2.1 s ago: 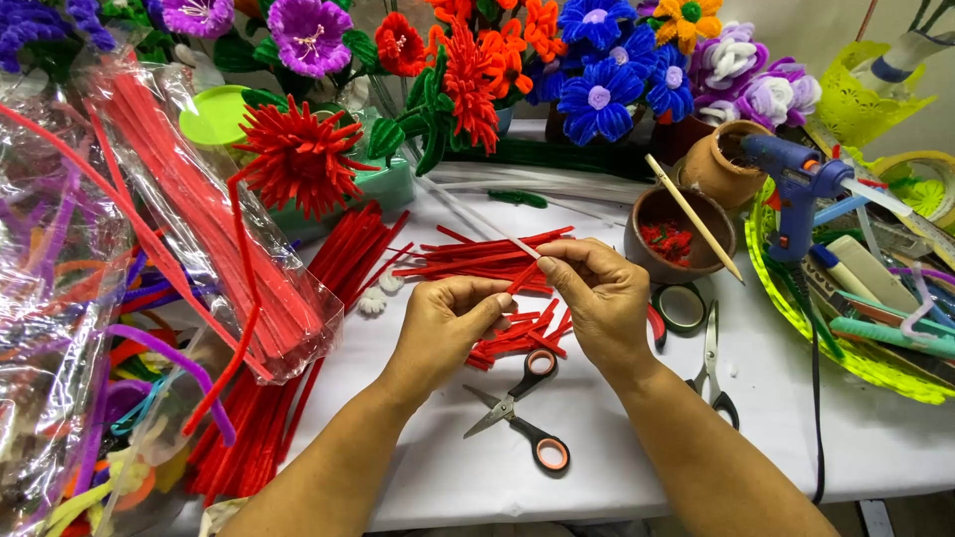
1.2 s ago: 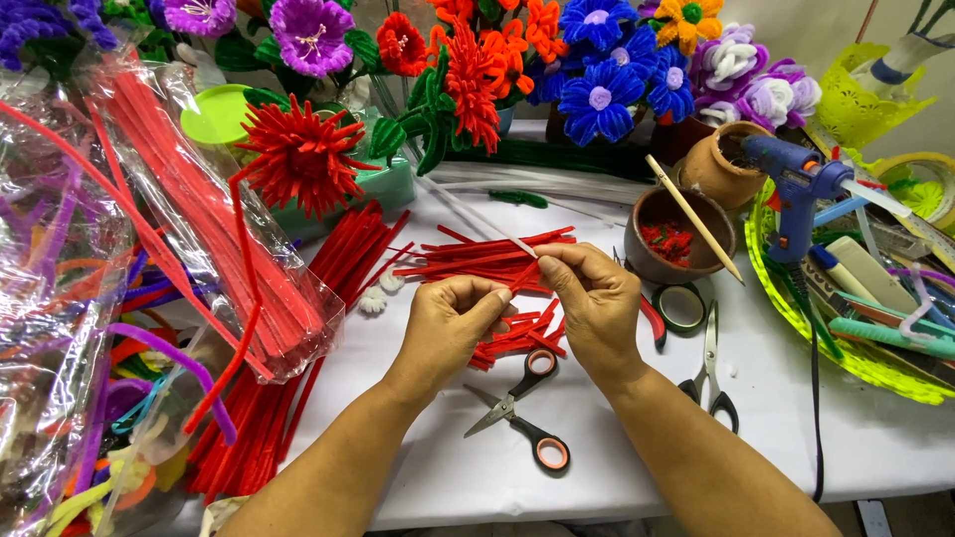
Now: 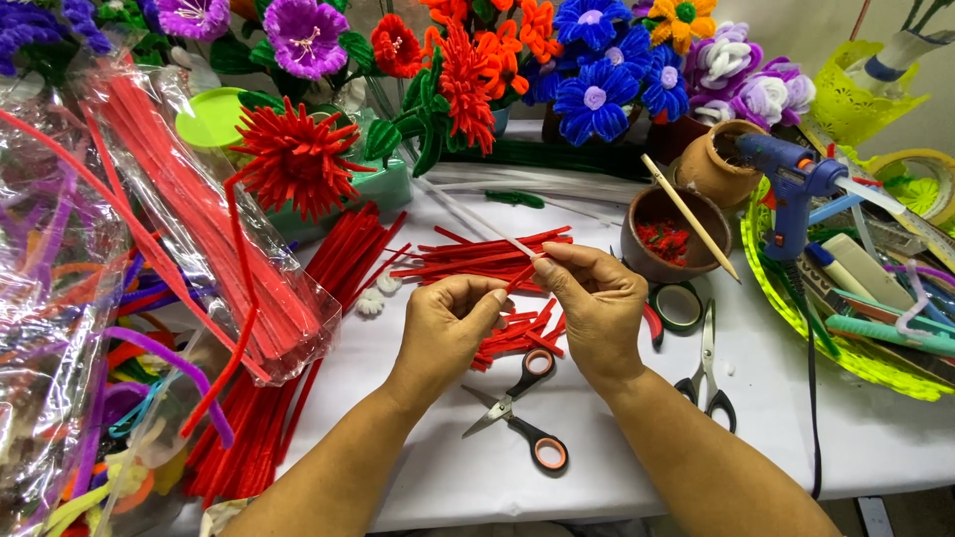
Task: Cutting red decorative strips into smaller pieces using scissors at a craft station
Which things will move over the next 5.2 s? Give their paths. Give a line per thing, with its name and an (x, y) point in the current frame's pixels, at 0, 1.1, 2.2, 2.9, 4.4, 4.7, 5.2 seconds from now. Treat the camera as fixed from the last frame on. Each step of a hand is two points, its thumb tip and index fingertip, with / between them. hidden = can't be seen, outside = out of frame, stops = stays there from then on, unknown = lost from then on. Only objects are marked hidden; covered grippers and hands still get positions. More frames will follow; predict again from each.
scissors with black and orange handles: (512, 412) (512, 412) (553, 414) (537, 396) (535, 372) (539, 375) (549, 391)
small bunch of red pipe cleaners: (515, 282) (492, 287) (477, 310) (502, 331) (493, 311) (502, 312) (492, 324)
left hand: (506, 295)/(512, 288) (475, 288)/(477, 284) (478, 298)/(477, 314) (504, 339)/(506, 340) (490, 310)/(486, 319) (508, 316)/(509, 319) (507, 341)/(487, 362)
right hand: (536, 261)/(543, 245) (527, 277)/(501, 276) (580, 433)/(588, 420) (517, 424)/(533, 426) (531, 386)/(544, 429) (551, 397)/(547, 435) (589, 417)/(566, 460)

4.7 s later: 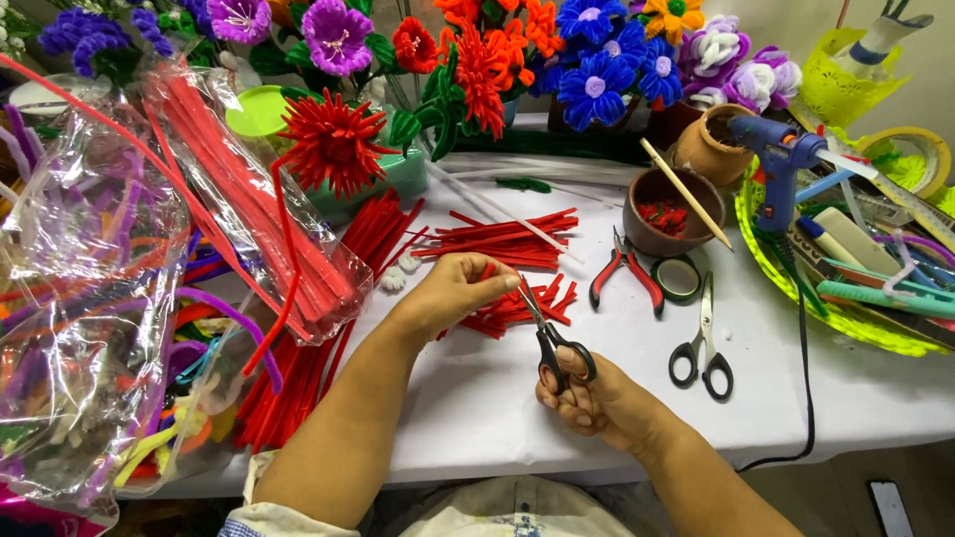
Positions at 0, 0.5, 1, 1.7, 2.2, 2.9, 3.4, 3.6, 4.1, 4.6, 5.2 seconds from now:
scissors with black and orange handles: (548, 334) (557, 346) (544, 341) (544, 383) stops
small bunch of red pipe cleaners: (513, 277) (505, 287) (506, 278) (475, 256) (468, 286) (508, 267) (492, 244) (483, 240) (482, 233) (498, 249) (512, 258)
left hand: (519, 281)/(520, 284) (518, 302)/(501, 320) (517, 285)/(517, 302) (477, 252)/(493, 256) (479, 255)/(510, 243) (502, 261)/(513, 246) (485, 249)/(489, 255) (477, 245)/(483, 252) (472, 241)/(478, 250) (485, 254)/(491, 260) (498, 265)/(502, 257)
right hand: (559, 352)/(556, 388) (592, 365)/(574, 408) (558, 368)/(550, 403) (562, 424)/(575, 381) (539, 306)/(533, 306) (505, 250)/(503, 246) (524, 270)/(521, 263) (525, 289)/(528, 288) (545, 279)/(536, 273) (535, 265)/(526, 257) (529, 271)/(523, 230)

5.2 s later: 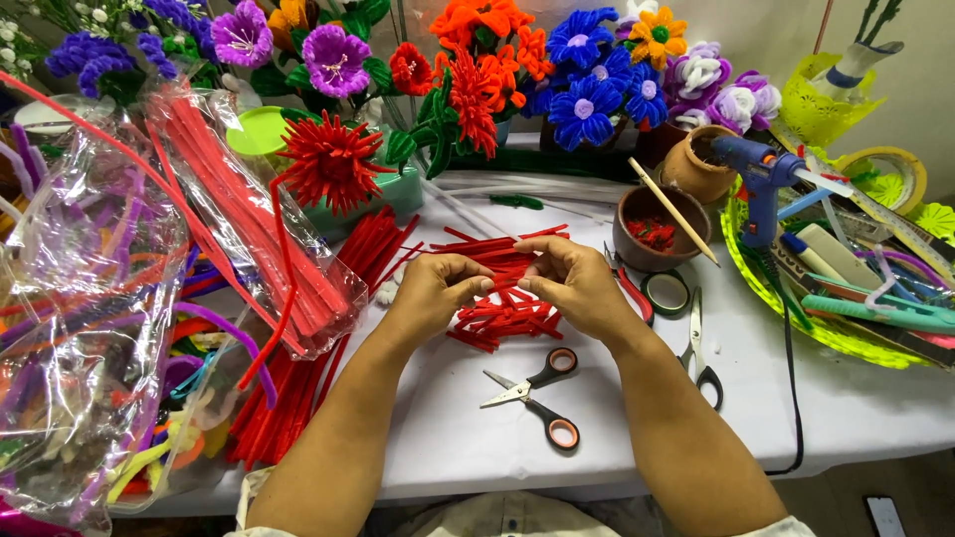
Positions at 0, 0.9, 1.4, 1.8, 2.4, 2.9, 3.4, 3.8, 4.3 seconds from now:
small bunch of red pipe cleaners: (504, 274) (512, 278) (517, 270) (514, 264) (517, 261) (515, 264) (512, 252) (516, 254) (512, 267)
left hand: (491, 282)/(494, 273) (506, 282)/(509, 275) (516, 281)/(512, 262) (504, 268)/(507, 261) (503, 266)/(505, 257) (503, 268)/(506, 263) (467, 241)/(472, 248) (480, 265)/(480, 263) (475, 248)/(493, 248)
right hand: (521, 287)/(515, 247) (521, 267)/(520, 258) (529, 257)/(528, 252) (527, 257)/(524, 250) (539, 255)/(526, 245) (532, 260)/(531, 249) (556, 243)/(557, 236) (561, 241)/(562, 235) (554, 251)/(556, 244)

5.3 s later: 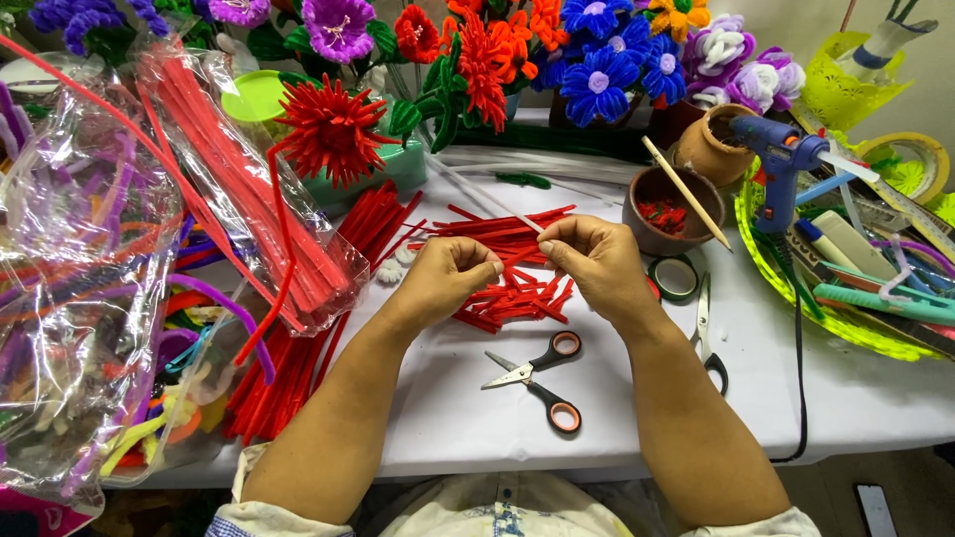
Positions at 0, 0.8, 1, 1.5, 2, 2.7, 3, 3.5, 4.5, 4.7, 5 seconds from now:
scissors with black and orange handles: (536, 377) (537, 379) (545, 379) (561, 364) (529, 339) (533, 333) (532, 332) (535, 333) (531, 386) (517, 369) (517, 369)
small bunch of red pipe cleaners: (516, 258) (502, 268) (501, 270) (495, 272) (515, 274) (518, 281) (517, 286) (514, 292) hidden hidden hidden
left hand: (498, 273)/(503, 271) (493, 263)/(492, 276) (492, 263)/(491, 276) (485, 267)/(489, 271) (506, 267)/(506, 276) (509, 285)/(510, 286) (513, 291)/(514, 295) (514, 296)/(515, 300) (482, 265)/(486, 252) (487, 272)/(497, 256) (488, 282)/(494, 252)
right hand: (540, 245)/(538, 238) (556, 393)/(556, 350) (571, 389)/(569, 364) (574, 397)/(593, 393) (530, 364)/(526, 384) (527, 354)/(531, 374) (523, 350)/(530, 374) (522, 341)/(545, 375) (549, 421)/(557, 379) (546, 405)/(542, 396) (535, 271)/(526, 266)

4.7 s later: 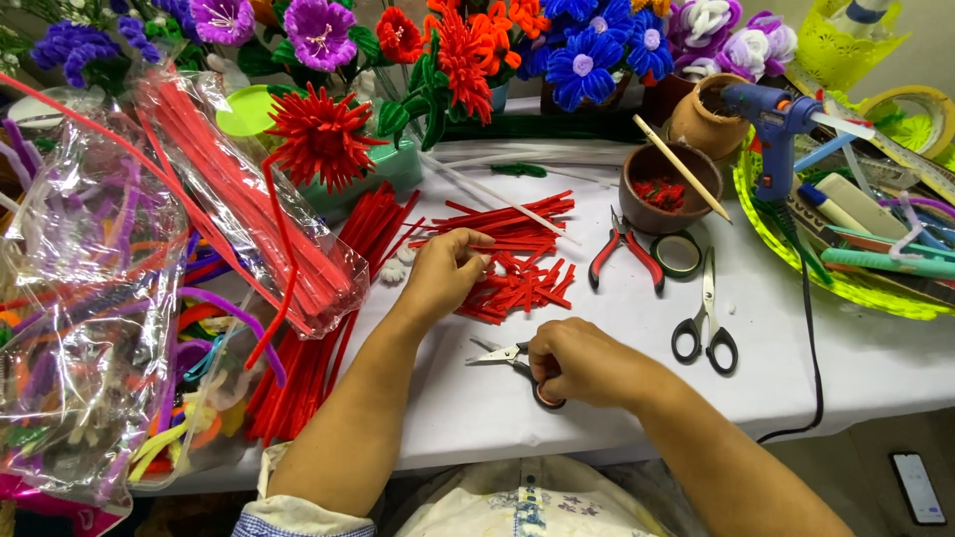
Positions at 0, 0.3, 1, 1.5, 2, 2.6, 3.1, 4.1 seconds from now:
left hand: (485, 264)/(494, 247) (487, 273)/(491, 243) (482, 259)/(485, 251) (473, 235)/(480, 237) (481, 230)/(479, 212) (473, 208)/(471, 200) (486, 218)/(484, 209) (469, 209)/(476, 198)
right hand: (551, 390)/(547, 381) (533, 259)/(524, 254) (532, 240)/(526, 239) (526, 229)/(517, 220) (510, 224)/(501, 220) (496, 226)/(488, 217) (496, 232)/(490, 218) (503, 237)/(497, 221)

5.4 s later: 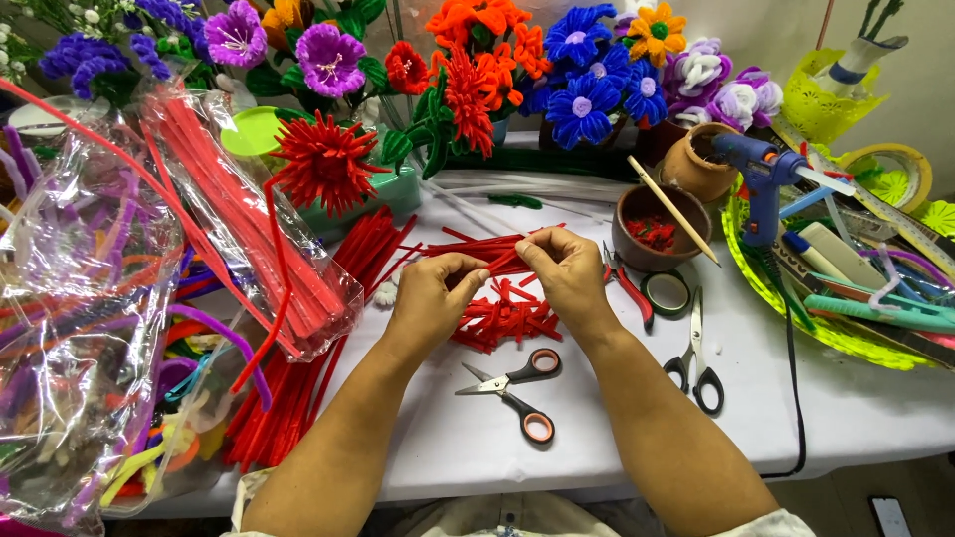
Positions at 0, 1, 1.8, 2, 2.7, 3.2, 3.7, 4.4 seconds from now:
small bunch of red pipe cleaners: (500, 261) (477, 245) (477, 245) (480, 250) (494, 266) (497, 259) stops
left hand: (482, 270)/(489, 267) (469, 259)/(470, 253) (468, 259)/(471, 254) (470, 262)/(473, 256) (489, 275)/(489, 265) stops
right hand: (519, 244)/(515, 247) (496, 301)/(494, 288) (503, 287)/(501, 282) (506, 269)/(495, 263) (501, 267)/(495, 242) (514, 250)/(525, 228) (507, 253)/(515, 230) (513, 245)/(515, 229)

